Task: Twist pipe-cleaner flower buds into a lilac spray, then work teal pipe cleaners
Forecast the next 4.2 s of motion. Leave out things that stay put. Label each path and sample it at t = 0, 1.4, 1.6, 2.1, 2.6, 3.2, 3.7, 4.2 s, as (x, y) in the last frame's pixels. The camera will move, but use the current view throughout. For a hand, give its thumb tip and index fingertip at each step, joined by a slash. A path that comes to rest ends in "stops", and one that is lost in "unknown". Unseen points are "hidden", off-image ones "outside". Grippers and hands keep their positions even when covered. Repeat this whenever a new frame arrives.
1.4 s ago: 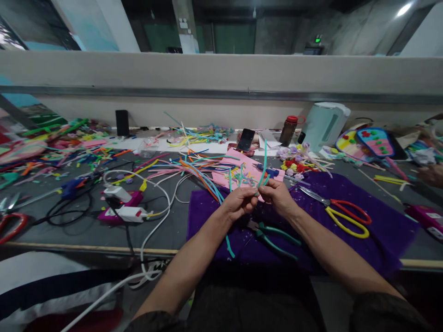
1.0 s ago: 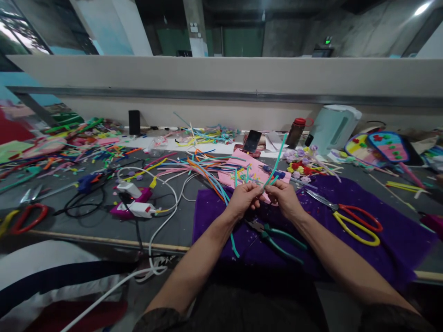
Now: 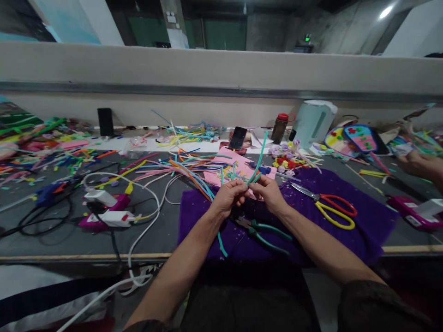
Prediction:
right hand: (251, 186)/(250, 184) (251, 186)/(253, 186) (251, 185)/(254, 187) (287, 167)/(283, 163) unknown

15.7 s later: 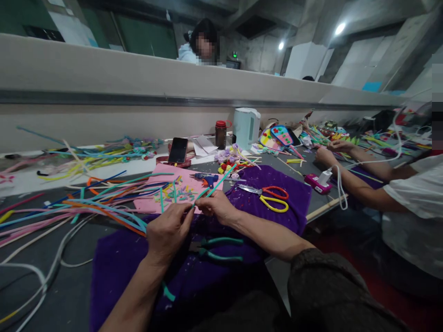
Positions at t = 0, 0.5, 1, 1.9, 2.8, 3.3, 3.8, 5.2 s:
left hand: (192, 213)/(192, 206) (194, 209)/(194, 208) (189, 209)/(192, 216) (191, 214)/(190, 221) (192, 215)/(194, 212) (191, 214)/(193, 213) (193, 214)/(194, 214) (194, 214)/(193, 219)
right hand: (197, 203)/(201, 207) (196, 205)/(200, 208) (196, 208)/(199, 212) (194, 214)/(196, 216) (195, 208)/(199, 213) (195, 210)/(196, 212) stops

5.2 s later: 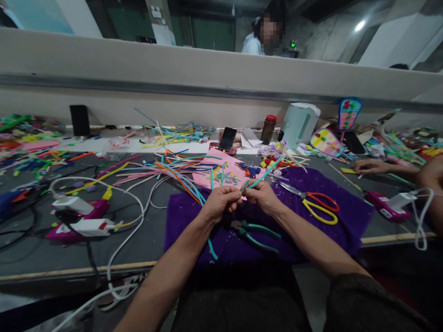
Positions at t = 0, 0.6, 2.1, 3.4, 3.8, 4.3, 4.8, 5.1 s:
left hand: (242, 193)/(240, 197) (242, 190)/(241, 189) (241, 190)/(238, 194) (243, 191)/(239, 188) (240, 192)/(240, 188) (243, 194)/(240, 196) (244, 197)/(241, 201) (239, 188)/(242, 191)

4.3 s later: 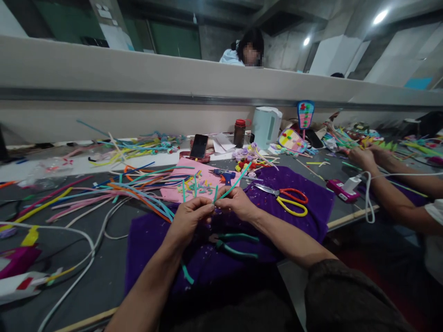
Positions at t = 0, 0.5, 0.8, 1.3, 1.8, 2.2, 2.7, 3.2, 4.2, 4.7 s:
right hand: (216, 205)/(219, 203) (217, 208)/(219, 206) (218, 201)/(222, 202) (216, 201)/(221, 203) (215, 204)/(217, 205) (216, 203)/(220, 205) (220, 196)/(227, 201) (218, 198)/(227, 203) (215, 204)/(218, 206) (217, 209)/(218, 206)

